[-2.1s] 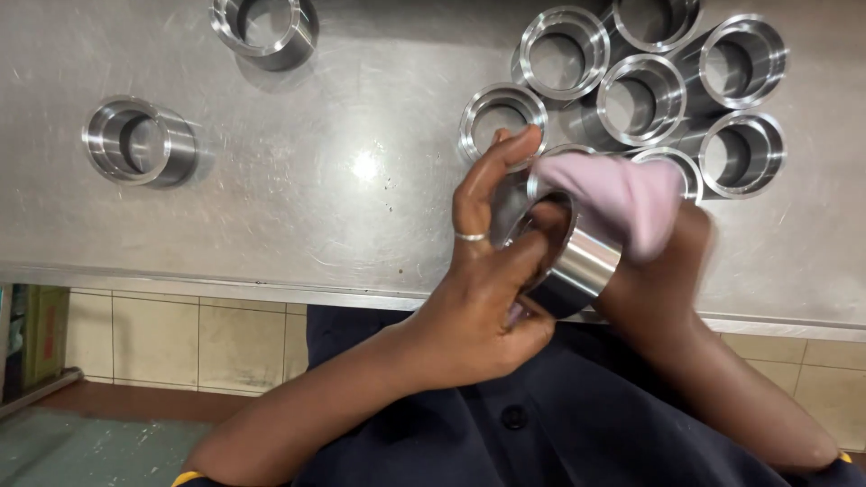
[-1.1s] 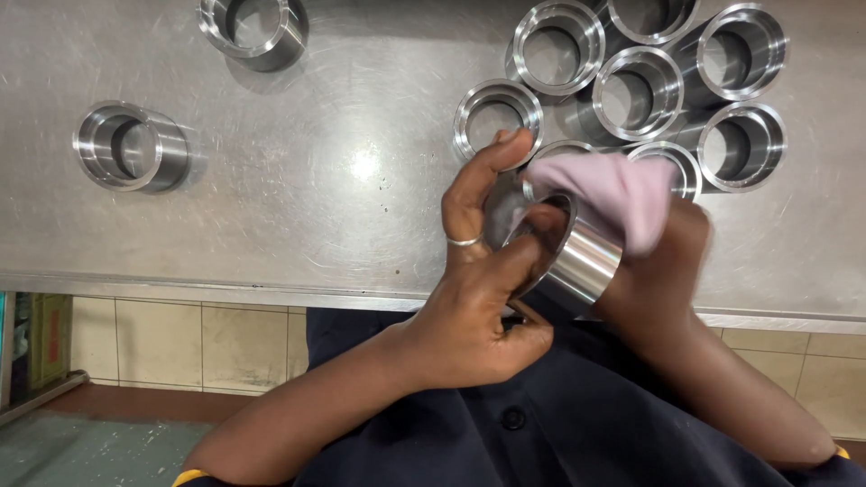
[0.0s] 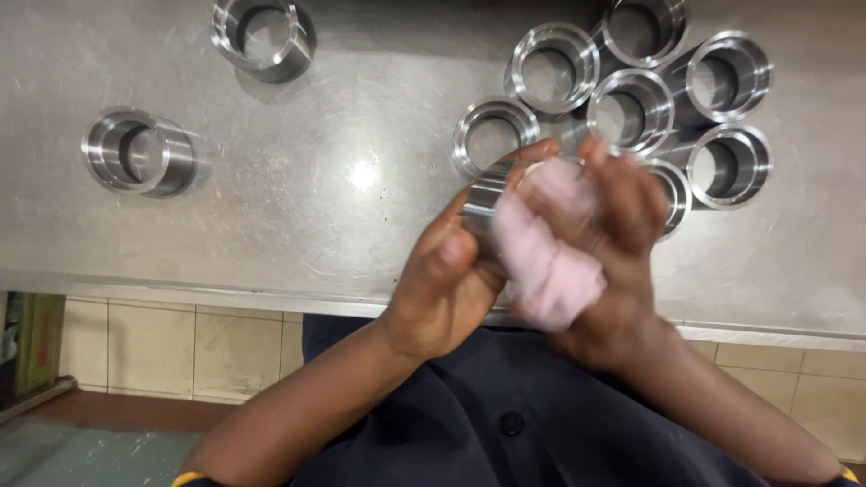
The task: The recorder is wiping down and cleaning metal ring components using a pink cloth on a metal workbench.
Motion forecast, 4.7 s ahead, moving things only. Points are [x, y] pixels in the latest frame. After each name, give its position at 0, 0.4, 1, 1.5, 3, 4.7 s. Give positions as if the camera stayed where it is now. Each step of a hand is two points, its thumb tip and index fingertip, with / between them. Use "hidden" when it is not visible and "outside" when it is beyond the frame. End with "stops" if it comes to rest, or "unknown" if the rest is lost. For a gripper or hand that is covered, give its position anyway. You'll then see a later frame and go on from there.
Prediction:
pink cloth: [548, 264] [592, 156] [779, 201] [820, 59] [585, 187] [811, 181]
shiny steel ring: [511, 206] [571, 216] [823, 82] [735, 25] stops
shiny steel ring: [261, 35] [261, 35] [261, 35] [360, 123] [565, 259] [782, 92]
shiny steel ring: [137, 153] [137, 153] [137, 153] [137, 153] [137, 153] [262, 177]
left hand: [472, 246]/[532, 156] [590, 350]/[574, 178] [322, 97]/[270, 46] [398, 158]/[373, 92] [554, 315]/[576, 247] [312, 207]/[281, 149]
right hand: [587, 247]/[614, 156] [621, 265]/[570, 188] [822, 70]/[803, 84] [765, 103]/[795, 78] [539, 243]/[533, 242] outside/[851, 112]

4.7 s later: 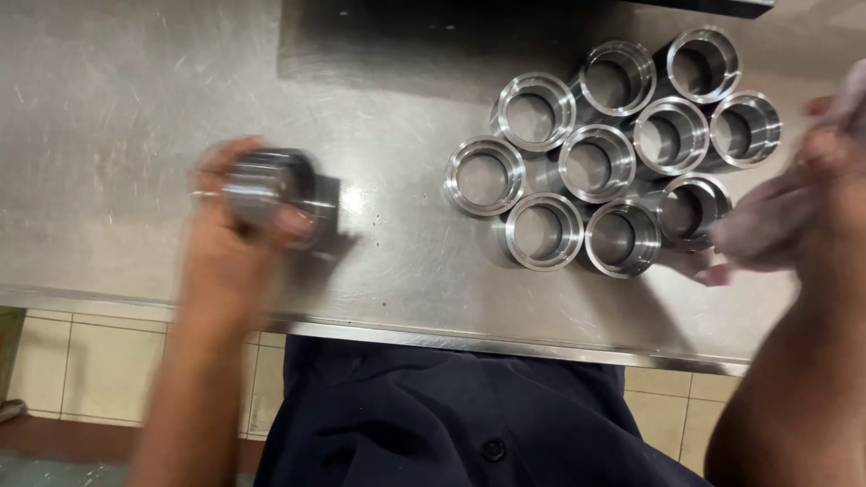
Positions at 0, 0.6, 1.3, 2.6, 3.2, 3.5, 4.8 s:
pink cloth: [778, 216] [534, 223] [593, 262] [600, 334] [650, 375] [689, 362] [825, 258]
shiny steel ring: [271, 189] [555, 285] [550, 290] [546, 262] [673, 259] [713, 246] [807, 209]
left hand: [316, 221]/[286, 164] [555, 338]/[569, 274] [553, 337]/[566, 252] [469, 245]/[559, 189] [689, 334]/[737, 225] [647, 344]/[691, 310] [514, 262]/[514, 203]
right hand: [834, 143]/[810, 156] [514, 267]/[513, 262] [527, 239]/[536, 211] [544, 335]/[584, 295] [785, 214]/[600, 208] [815, 210]/[636, 220] [852, 187]/[856, 192]

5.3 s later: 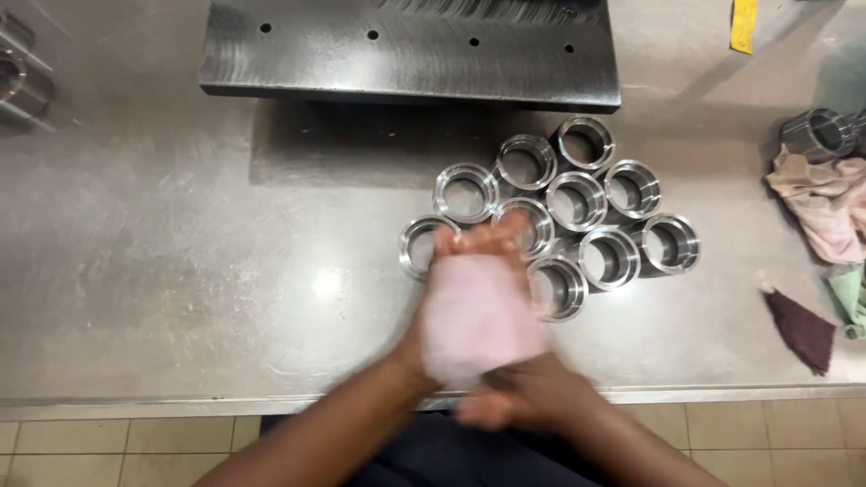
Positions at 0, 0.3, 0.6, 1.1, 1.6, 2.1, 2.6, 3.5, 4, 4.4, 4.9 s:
pink cloth: [476, 318] [536, 224] [600, 238] [444, 318] [330, 268] [410, 272] [415, 276] stops
left hand: [413, 239]/[473, 223] [459, 294]/[515, 252] [601, 478]/[619, 320] [493, 308]/[462, 300] [356, 223]/[419, 236] [363, 218]/[427, 212] [370, 218]/[433, 211] stops
right hand: [481, 309]/[523, 239] [550, 250]/[530, 168] [676, 236]/[527, 162] [621, 387]/[438, 344] [395, 406]/[364, 275] [382, 334]/[369, 241] [389, 328]/[375, 239] [389, 327]/[377, 239] unknown

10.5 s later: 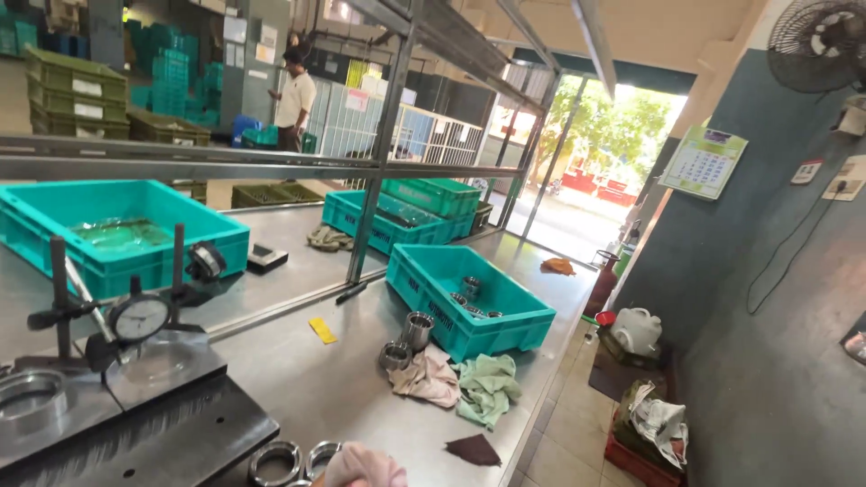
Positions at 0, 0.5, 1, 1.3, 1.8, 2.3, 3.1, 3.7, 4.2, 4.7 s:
pink cloth: [363, 467] [349, 464] outside outside outside stops
shiny steel ring: outside outside outside outside outside outside outside [358, 372] [142, 361] [144, 365]
left hand: [358, 485]/outside outside unknown

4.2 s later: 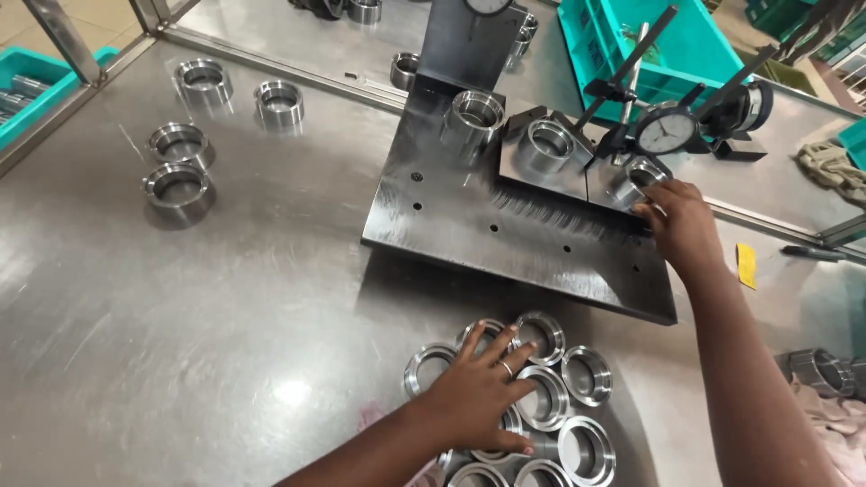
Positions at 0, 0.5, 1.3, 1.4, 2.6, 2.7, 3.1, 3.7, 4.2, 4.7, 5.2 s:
shiny steel ring: [586, 375] [586, 375] [586, 375] [585, 385] [644, 183] stops
shiny steel ring: [639, 183] [639, 187] [664, 359] stops
right hand: [637, 210]/[644, 191] [619, 191]/[638, 184] [639, 414]/[632, 380] [597, 434]/[585, 397] [638, 203]/[645, 193] [628, 192]/[638, 183] [611, 188]/[629, 181] [618, 187]/[630, 180] [632, 198]/[639, 184] stops

